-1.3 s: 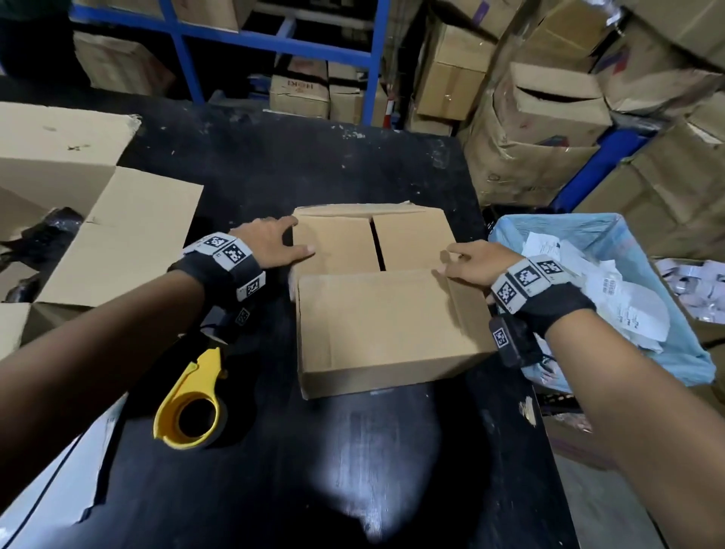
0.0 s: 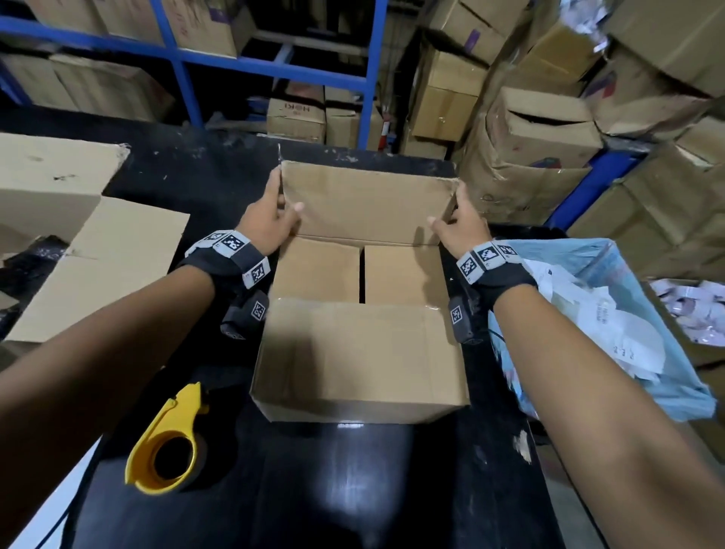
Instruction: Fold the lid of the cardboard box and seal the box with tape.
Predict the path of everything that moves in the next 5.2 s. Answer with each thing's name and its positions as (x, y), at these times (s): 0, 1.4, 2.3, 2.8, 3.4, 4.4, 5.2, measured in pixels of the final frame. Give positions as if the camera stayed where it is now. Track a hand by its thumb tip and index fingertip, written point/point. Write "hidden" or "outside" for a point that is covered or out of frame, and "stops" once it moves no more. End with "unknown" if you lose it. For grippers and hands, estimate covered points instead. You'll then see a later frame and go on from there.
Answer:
small cardboard box: (362, 311) (359, 332) (354, 348) stops
yellow tape dispenser: (165, 446) (165, 446) (165, 446) (157, 437) (161, 429) (286, 348) (293, 312)
left hand: (299, 204)/(286, 167) (309, 314)/(291, 278) outside outside outside (190, 370)/(208, 370) (252, 273)/(261, 274)
right hand: (429, 220)/(452, 184) (411, 310)/(411, 287) (211, 406)/(200, 425) (128, 455)/(162, 431) (133, 448)/(181, 392) (289, 377)/(284, 296) (308, 338)/(289, 278)

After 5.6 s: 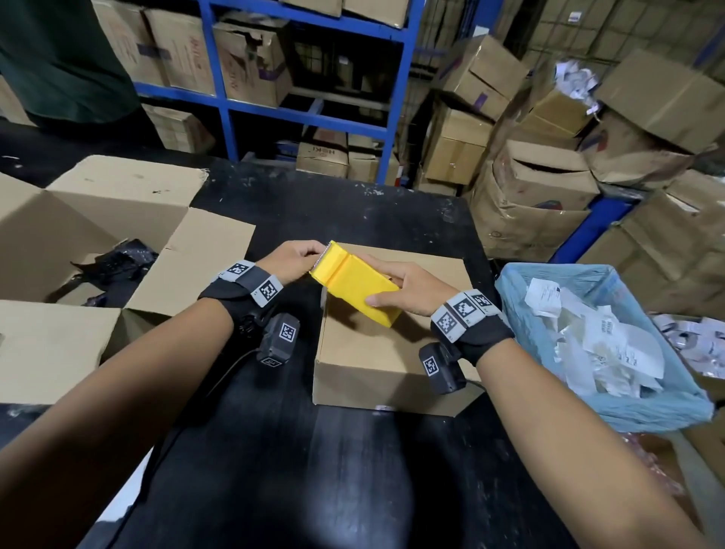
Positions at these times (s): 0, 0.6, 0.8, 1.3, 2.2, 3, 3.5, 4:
yellow tape dispenser: (357, 284) (376, 277) (387, 278) (408, 284) (440, 285) (458, 297) (454, 299) (450, 299)
left hand: (326, 260)/(332, 263) (332, 257)/(338, 263) (339, 262)/(344, 267) (332, 251)/(333, 262) (290, 263)/(284, 259) (320, 285)/(319, 296) (315, 288)/(320, 293) (320, 299)/(319, 293)
right hand: (368, 299)/(358, 250) (370, 282)/(359, 246) (385, 279)/(372, 244) (395, 281)/(381, 251) (423, 274)/(411, 259) (439, 283)/(435, 275) (434, 283)/(430, 276) (430, 284)/(427, 278)

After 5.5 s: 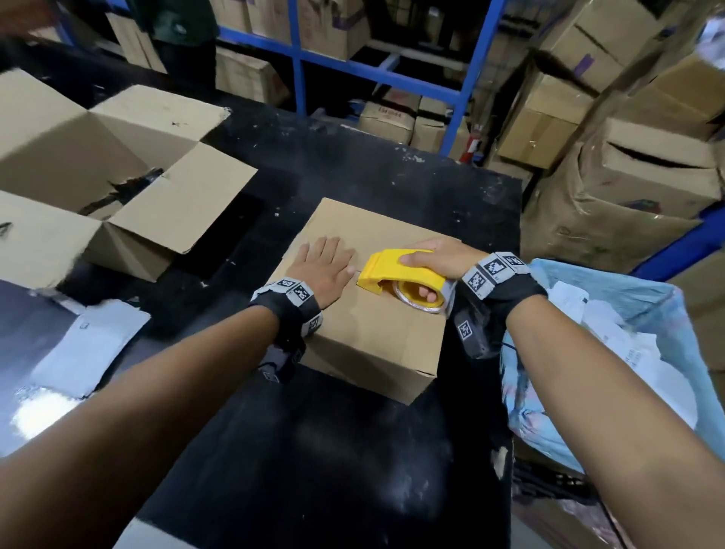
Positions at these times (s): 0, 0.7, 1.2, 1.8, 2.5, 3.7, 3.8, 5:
yellow tape dispenser: (404, 277) (432, 286) (538, 310) (539, 319) (523, 331) (529, 330) (527, 330) (494, 356)
left hand: (348, 267)/(349, 249) (348, 265)/(347, 243) (348, 265)/(345, 243) (442, 319)/(444, 286) (452, 337)/(445, 292) (457, 336)/(453, 294) (457, 336)/(454, 294) (463, 338)/(451, 296)
right hand: (400, 263)/(395, 260) (418, 261)/(410, 263) (511, 283)/(498, 274) (507, 297)/(501, 283) (508, 294)/(515, 318) (505, 295)/(499, 298) (505, 295)/(498, 299) (488, 349)/(482, 342)

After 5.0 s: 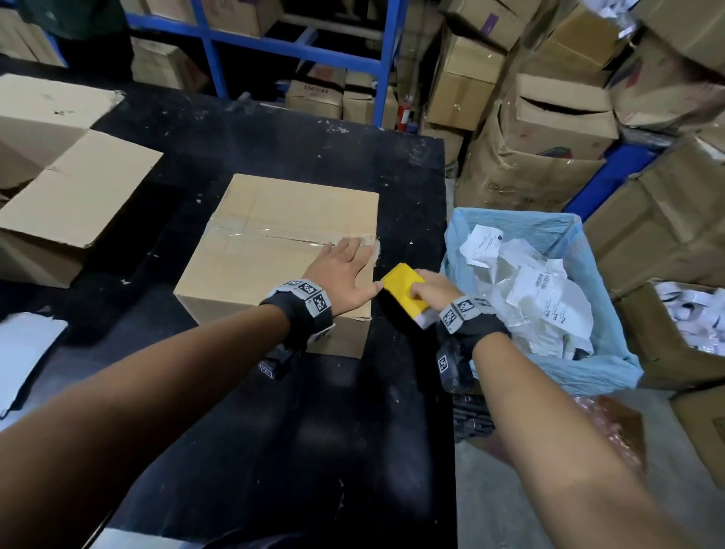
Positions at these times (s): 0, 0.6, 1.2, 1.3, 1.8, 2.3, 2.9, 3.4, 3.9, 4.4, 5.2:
yellow tape dispenser: (408, 292) (387, 311) (370, 338) stops
left hand: (380, 282)/(370, 247) (311, 265)/(317, 241) (276, 254)/(285, 231) (275, 253)/(286, 235) (243, 234)/(237, 212) (228, 226)/(227, 212) (227, 232)/(225, 210) (254, 293)/(267, 244) (211, 228)/(205, 207) (221, 245)/(215, 217) (142, 300)/(150, 289)
right hand: (412, 292)/(408, 288) (381, 331)/(392, 313) (302, 262)/(304, 245) (303, 263)/(304, 246) (337, 246)/(342, 239) (355, 244)/(362, 226) (353, 244)/(358, 232) (324, 245)/(332, 228) (290, 248)/(297, 253) (309, 249)/(333, 239) (307, 247)/(317, 235)

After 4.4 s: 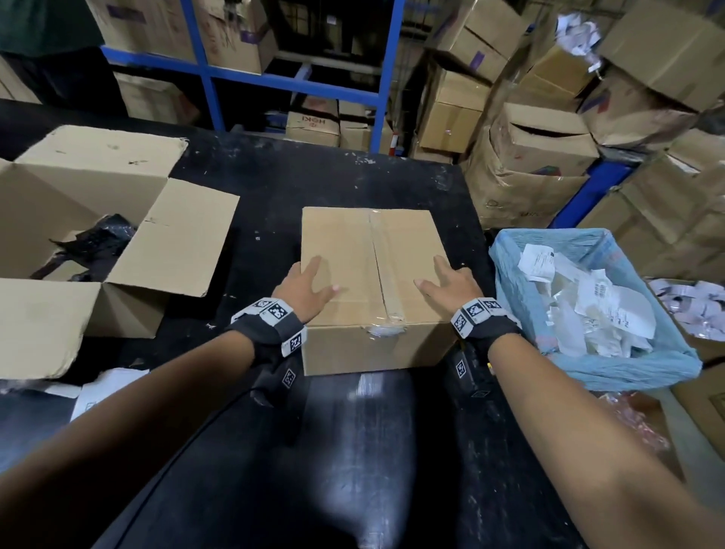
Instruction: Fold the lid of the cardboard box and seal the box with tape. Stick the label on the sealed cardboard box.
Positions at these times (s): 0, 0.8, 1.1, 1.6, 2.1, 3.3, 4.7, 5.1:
white shipping label: (104, 391) (104, 391) (104, 391) (119, 426) (144, 421) (318, 272) (297, 247) (314, 271)
left hand: (338, 283)/(320, 256) (286, 344)/(281, 333) outside outside outside (293, 309)/(280, 268) (292, 276)/(299, 279) (273, 277)/(281, 285)
right hand: (420, 281)/(433, 270) (431, 280)/(432, 268) (329, 314)/(319, 312) (122, 424)/(139, 433) (123, 431)/(155, 420) (349, 339)/(353, 353) (307, 282)/(307, 291) (351, 272)/(346, 272)

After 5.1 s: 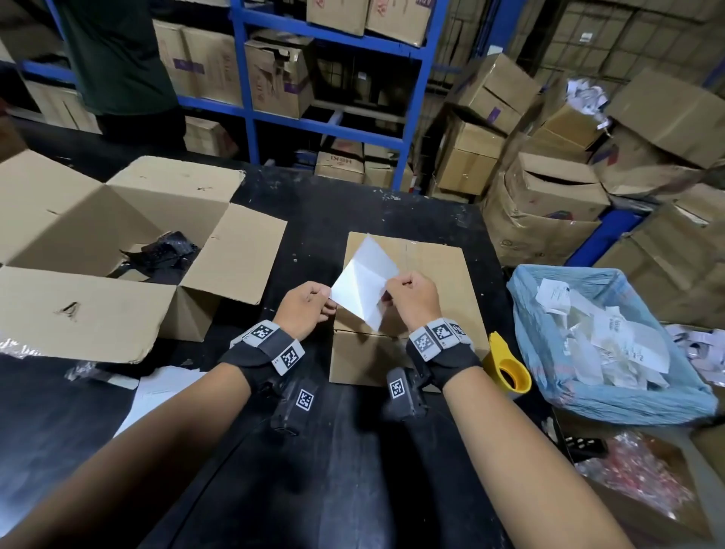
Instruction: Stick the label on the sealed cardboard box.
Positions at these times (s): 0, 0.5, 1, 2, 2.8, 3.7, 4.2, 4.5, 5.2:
white shipping label: (353, 289) (352, 292) (352, 309) (332, 323) (382, 292) (367, 273) (369, 279) stops
white label backing paper: (378, 269) (397, 278) (416, 282) (380, 409) (379, 415) stops
left hand: (325, 288)/(332, 295) (313, 290)/(321, 295) (301, 303)/(311, 313) (317, 322)/(322, 327) (385, 336)/(391, 336) (339, 267)/(343, 274) (345, 272)/(340, 280) (349, 274)/(340, 275) (358, 308)/(366, 264)
right hand: (393, 288)/(389, 288) (432, 271)/(426, 267) (456, 270)/(456, 264) (396, 391)/(395, 395) (409, 289)/(408, 296) (394, 276)/(395, 280) (394, 286)/(396, 287) (389, 287)/(399, 283) (380, 316)/(382, 268)

